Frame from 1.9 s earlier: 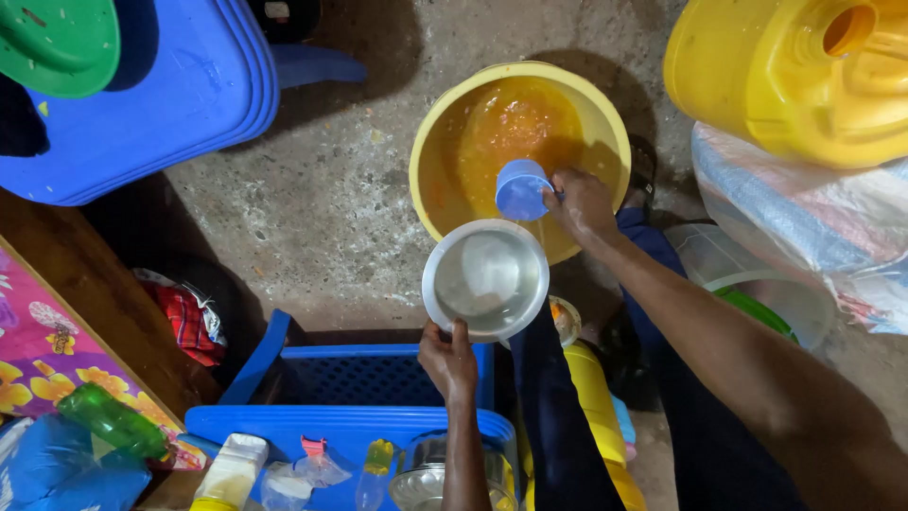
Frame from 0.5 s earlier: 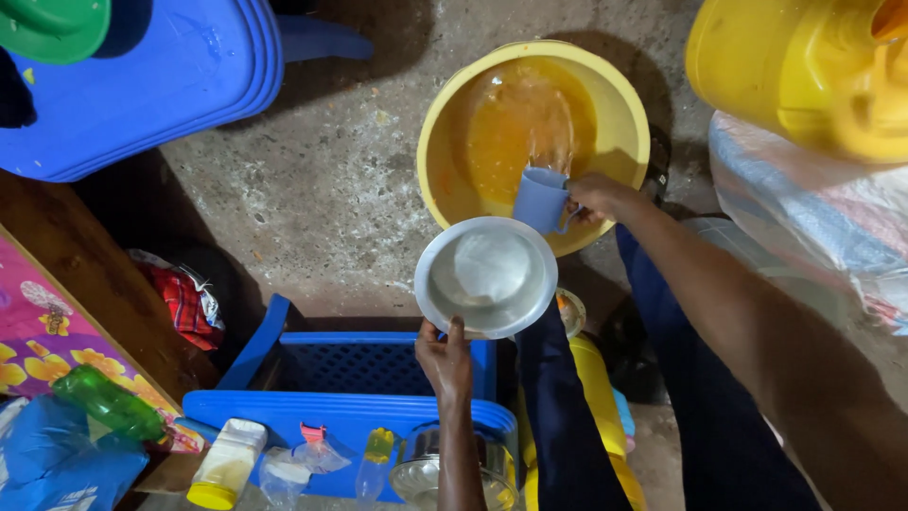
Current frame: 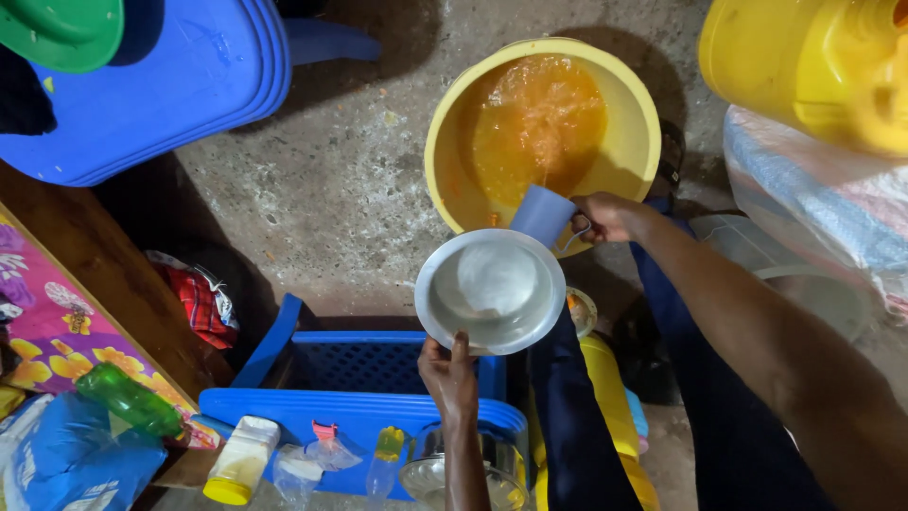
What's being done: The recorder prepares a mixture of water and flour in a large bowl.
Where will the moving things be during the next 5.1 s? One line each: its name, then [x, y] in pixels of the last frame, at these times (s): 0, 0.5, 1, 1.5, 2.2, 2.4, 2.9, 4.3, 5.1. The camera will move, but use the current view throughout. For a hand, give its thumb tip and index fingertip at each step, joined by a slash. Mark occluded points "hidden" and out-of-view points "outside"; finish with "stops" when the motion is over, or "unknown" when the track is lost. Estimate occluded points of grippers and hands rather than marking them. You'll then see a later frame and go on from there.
blue plastic mug: [543, 216] [539, 191] [537, 190] [544, 190] [543, 190] [542, 191] [539, 188] [543, 204] [534, 194]
left hand: [462, 331]/[457, 320] [471, 322]/[465, 313] stops
right hand: [567, 203]/[575, 216] [555, 186]/[567, 186] [555, 191]/[566, 187] [563, 190]/[569, 185] [561, 192]/[569, 180] [562, 194]/[569, 186] [558, 193]/[567, 182] [570, 188]/[568, 205] [553, 198]/[560, 194]

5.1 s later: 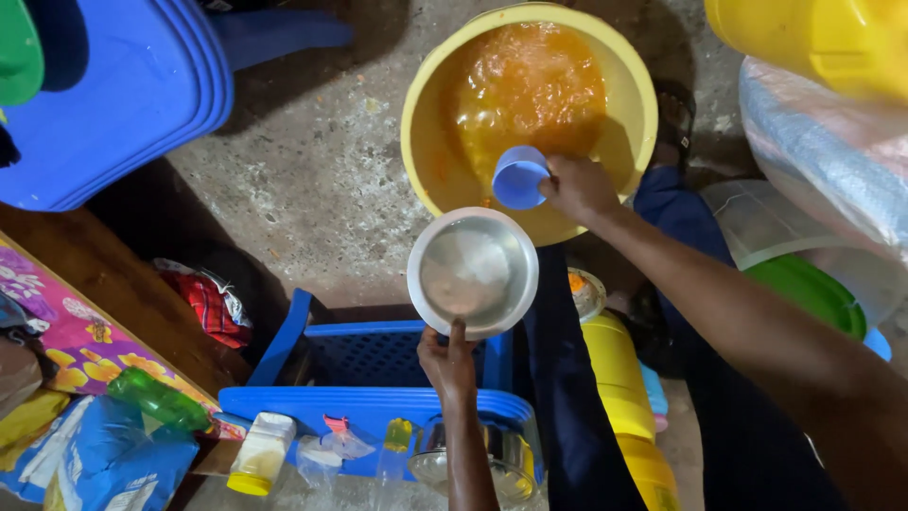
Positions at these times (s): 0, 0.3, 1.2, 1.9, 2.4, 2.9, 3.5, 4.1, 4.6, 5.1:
blue plastic mug: [521, 177] [514, 183] [502, 190] [480, 203] [451, 213] [454, 200] [496, 191] [491, 222] [292, 127] [63, 102]
aluminium pot: [472, 273] [472, 269] [464, 270] [453, 275] [422, 272] [410, 264] [404, 290] [352, 308] [362, 306] [341, 313]
left hand: [459, 317]/[454, 308] [462, 311]/[452, 301] [453, 312]/[447, 307] [446, 315]/[449, 330] [429, 310]/[441, 334] [430, 310]/[447, 331] [393, 340]/[379, 331] [338, 357]/[345, 345] [354, 352]/[365, 341] [334, 356]/[338, 345]
right hand: [541, 181]/[549, 175] [535, 192]/[545, 180] [527, 200]/[539, 195] [505, 215]/[519, 206] [475, 226]/[489, 219] [474, 214]/[491, 207] [513, 188]/[513, 199] [492, 222]/[500, 229] [296, 129]/[316, 130] [35, 102]/[35, 74]

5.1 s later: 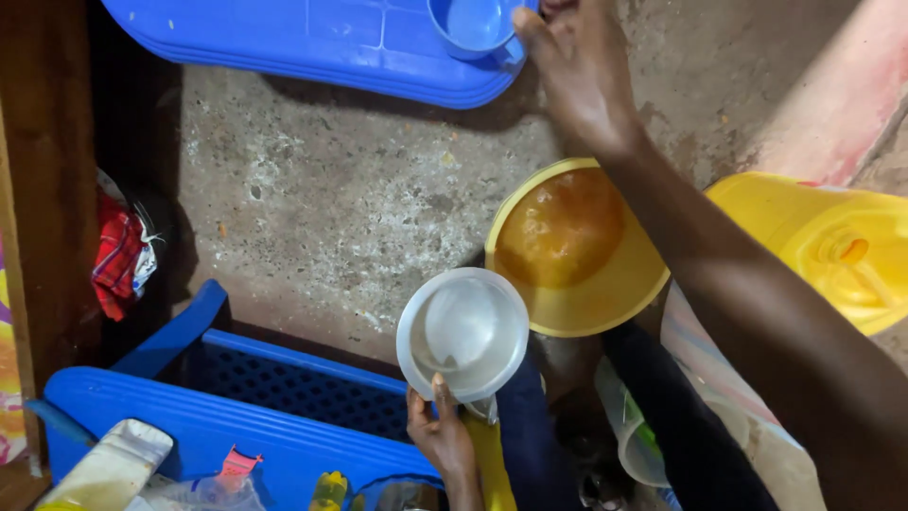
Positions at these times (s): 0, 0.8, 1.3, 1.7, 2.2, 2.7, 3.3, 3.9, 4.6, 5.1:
blue plastic mug: [480, 24] [418, 68] stops
aluminium pot: [463, 335] [728, 197] [740, 163] [704, 118] [657, 92] [654, 80] [644, 82] stops
yellow jerrycan: [820, 244] outside [898, 263] [889, 214] [823, 150] [817, 137] [820, 128] stops
left hand: [438, 378]/[435, 367] [696, 234]/[685, 231] [700, 163]/[694, 153] [663, 133]/[657, 119] [621, 107]/[609, 90] [614, 102]/[602, 91] [607, 109]/[595, 99] [604, 111]/[592, 105] [604, 110]/[590, 104] [608, 110]/[597, 105]
right hand: [518, 20]/[541, 6] outside [899, 305]/[903, 308] [833, 225]/[827, 227] [750, 156]/[774, 161] [739, 135]/[761, 135] [742, 131]/[765, 122] [748, 129]/[774, 122] [748, 133]/[771, 111] [752, 134]/[773, 112]

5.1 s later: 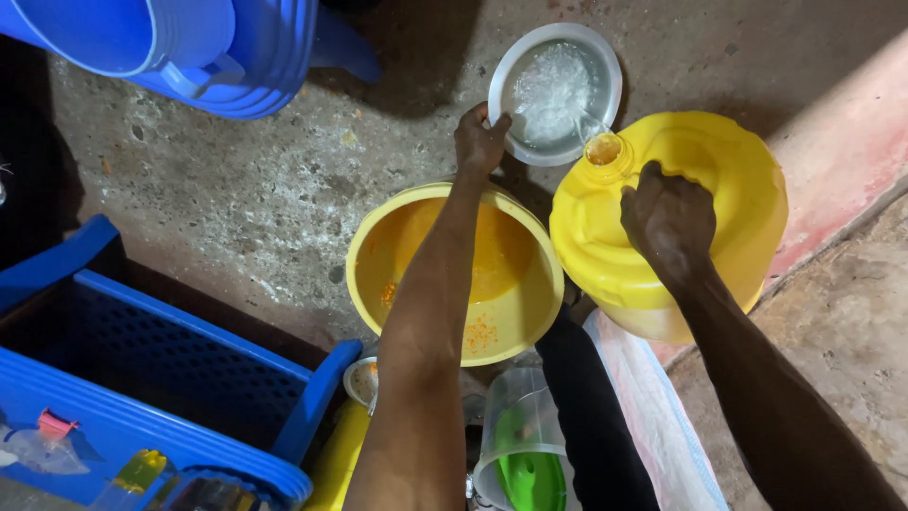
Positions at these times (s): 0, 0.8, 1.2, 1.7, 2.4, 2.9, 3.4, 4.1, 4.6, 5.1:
aluminium pot: [555, 94] [557, 91] [558, 92] [559, 93] [577, 111] [658, 192] [683, 204] [358, 209] [337, 268] [312, 277]
yellow jerrycan: [668, 221] [667, 220] [668, 222] [667, 224] [683, 248] [716, 266] [744, 281] [739, 247] stops
large yellow basin: [455, 274] [455, 274] [455, 274] [455, 274] [455, 274] [455, 274] [455, 274] [491, 233] [475, 180] [498, 162]
left hand: [507, 117]/[501, 106] [507, 116]/[501, 103] [510, 116]/[506, 105] [509, 115]/[502, 100] [520, 125]/[516, 111] [593, 184]/[593, 180] [603, 196]/[608, 183] [301, 250]/[305, 248] [283, 297]/[292, 289] [255, 308]/[263, 294]
right hand: [624, 196]/[651, 178] [621, 190]/[648, 184] [624, 188]/[649, 183] [626, 191]/[650, 185] [637, 232]/[660, 226] unknown

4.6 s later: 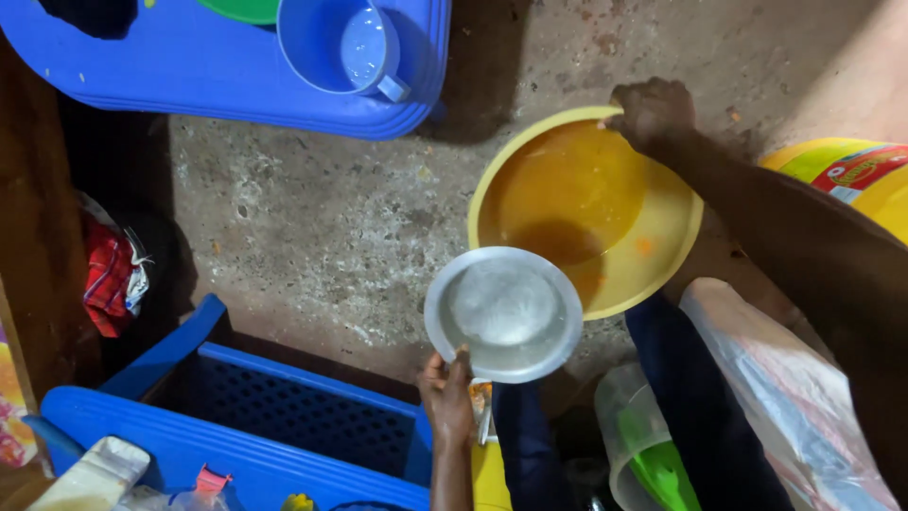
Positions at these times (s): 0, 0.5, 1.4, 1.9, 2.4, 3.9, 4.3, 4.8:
blue plastic mug: [340, 44] [340, 44] [615, 256] [594, 276] [613, 270] [612, 275] stops
aluminium pot: [502, 314] [491, 324] [460, 328] [495, 331] [525, 328] [548, 337] [545, 334] [555, 341]
large yellow basin: [585, 213] [597, 191] stops
left hand: [463, 350]/[465, 342] [448, 363]/[447, 350] [413, 373]/[413, 359] [451, 379]/[443, 352] [479, 378]/[468, 351] [501, 393]/[488, 371] [496, 395]/[483, 372] [504, 398]/[488, 364]
right hand: [601, 125]/[621, 106] [528, 86]/[536, 76] [629, 267]/[647, 283] [618, 289]/[634, 293] [638, 286]/[653, 289] [638, 287]/[650, 292] [633, 289]/[646, 294] [633, 295]/[646, 297]

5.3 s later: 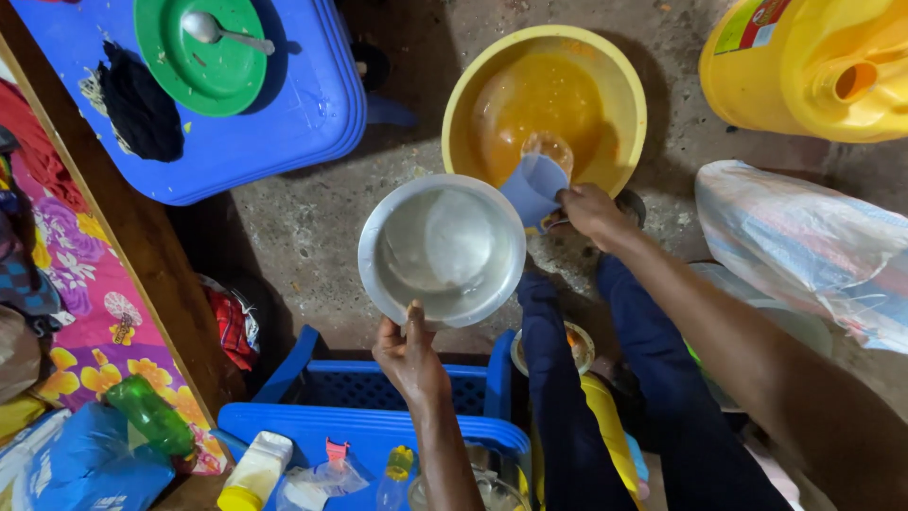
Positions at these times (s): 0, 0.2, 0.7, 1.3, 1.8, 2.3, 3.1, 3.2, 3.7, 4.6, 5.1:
blue plastic mug: [535, 190] [533, 197] [532, 190] [532, 196] [538, 194] [539, 188] [536, 187] [535, 188] [534, 187] [542, 152] [524, 185]
aluminium pot: [441, 251] [437, 254] [425, 259] [445, 242] [437, 233] [437, 229] [431, 233] [430, 233] [427, 234] [488, 255] [355, 235]
left hand: [416, 305]/[409, 291] [411, 308]/[406, 296] [403, 316]/[403, 311] [420, 301]/[399, 284] [416, 304]/[411, 295] [424, 308]/[404, 289] [426, 314]/[421, 302] [425, 313]/[414, 301] [425, 317]/[422, 310] [457, 337]/[451, 339] [368, 311]/[371, 304]
right hand: [557, 192]/[549, 202] [554, 191]/[545, 206] [553, 190]/[549, 203] [553, 194]/[569, 193] [561, 190]/[576, 190] [565, 189]/[581, 188] [560, 188]/[575, 186] [560, 189]/[576, 187] [559, 188]/[577, 187] [562, 179]/[575, 184] [552, 183]/[566, 183]

